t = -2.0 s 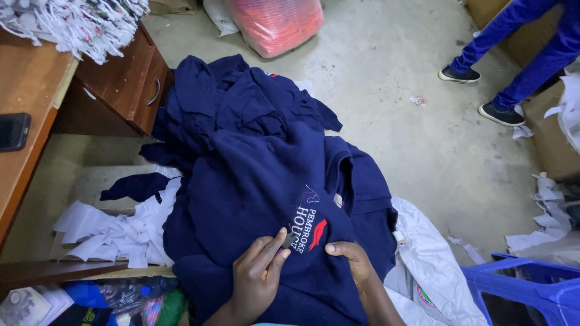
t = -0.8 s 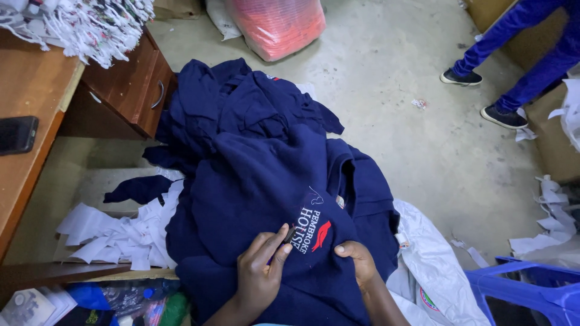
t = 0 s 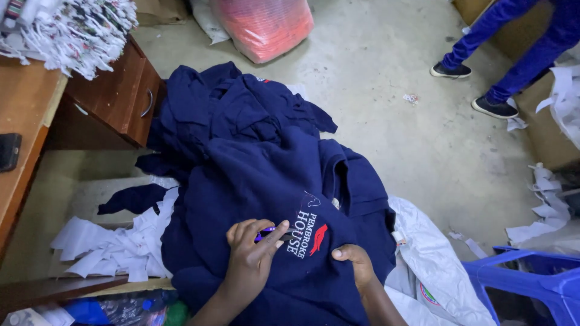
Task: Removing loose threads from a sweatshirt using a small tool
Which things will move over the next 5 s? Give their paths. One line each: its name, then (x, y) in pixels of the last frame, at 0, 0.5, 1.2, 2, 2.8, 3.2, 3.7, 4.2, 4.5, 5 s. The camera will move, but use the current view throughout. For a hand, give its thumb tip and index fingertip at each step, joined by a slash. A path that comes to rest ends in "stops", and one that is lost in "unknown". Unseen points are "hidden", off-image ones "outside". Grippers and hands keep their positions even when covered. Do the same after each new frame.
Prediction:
purple-handled thread snips: (275, 234) (275, 235) (275, 230) (278, 227) (280, 223) (270, 241) (273, 246) (274, 243) stops
left hand: (280, 243)/(288, 224) (281, 243)/(287, 224) (283, 238)/(286, 221) (285, 235)/(287, 216) (287, 231)/(290, 215) (280, 250)/(283, 231) (280, 254)/(284, 236) (281, 252)/(287, 236) (282, 247)/(287, 235) (281, 245)/(289, 234)
right hand: (341, 254)/(327, 253) (345, 255)/(329, 251) (341, 256)/(330, 254) (341, 260)/(333, 260) (339, 262)/(328, 257) (337, 255)/(318, 246) stops

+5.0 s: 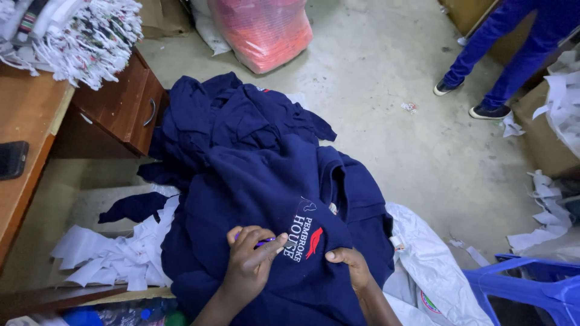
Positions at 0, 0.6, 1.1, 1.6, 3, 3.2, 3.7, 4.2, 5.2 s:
purple-handled thread snips: (273, 243) (271, 259) (273, 255) (274, 253) (272, 266) (273, 264) (280, 268) (272, 260) (273, 256)
left hand: (280, 249)/(288, 238) (281, 267)/(280, 247) (282, 262)/(281, 245) (285, 258)/(285, 246) (284, 274)/(278, 254) (284, 271)/(278, 252) (290, 275)/(286, 257) (282, 268)/(275, 250) (281, 262)/(277, 249)
right hand: (334, 257)/(322, 251) (337, 248)/(336, 257) (336, 250)/(318, 245) (335, 253)/(316, 247) (337, 250)/(325, 247) (337, 250)/(324, 245) (337, 251)/(322, 245) (338, 250)/(326, 250) (338, 252)/(320, 246)

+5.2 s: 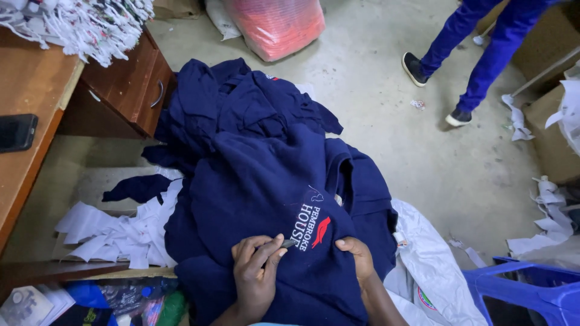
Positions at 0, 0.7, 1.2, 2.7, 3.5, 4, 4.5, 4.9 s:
purple-handled thread snips: (279, 245) (285, 245) (285, 244) (287, 239) (287, 238) (288, 236) stops
left hand: (287, 251)/(284, 237) (294, 253)/(292, 234) (292, 252)/(293, 235) (296, 246)/(294, 229) (295, 246)/(295, 229) (295, 242)/(295, 229) (300, 244)/(298, 226) (301, 244)/(300, 226)

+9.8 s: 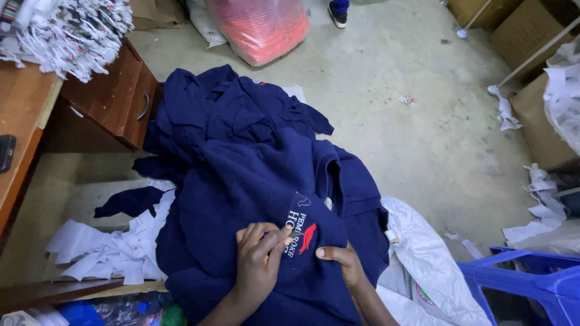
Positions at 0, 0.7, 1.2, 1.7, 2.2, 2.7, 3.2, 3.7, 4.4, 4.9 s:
purple-handled thread snips: (285, 235) (281, 231) (283, 231) (284, 228) (284, 226) (283, 228) (287, 227) (286, 225) (259, 208) (238, 157)
left hand: (290, 239)/(291, 226) (289, 238)/(288, 219) (291, 239)/(291, 221) (291, 235)/(293, 221) (291, 232)/(291, 216) (290, 233)/(291, 218) (292, 232)/(295, 218) (289, 232)/(291, 217) (264, 211)/(268, 209) (248, 176)/(239, 158)
right hand: (325, 254)/(315, 233) (327, 258)/(317, 235) (327, 257)/(320, 237) (327, 258)/(319, 236) (325, 260)/(319, 241) (325, 262)/(319, 242) (322, 262)/(317, 247) (325, 259)/(317, 241) (320, 252)/(310, 233) (319, 260)/(306, 231)

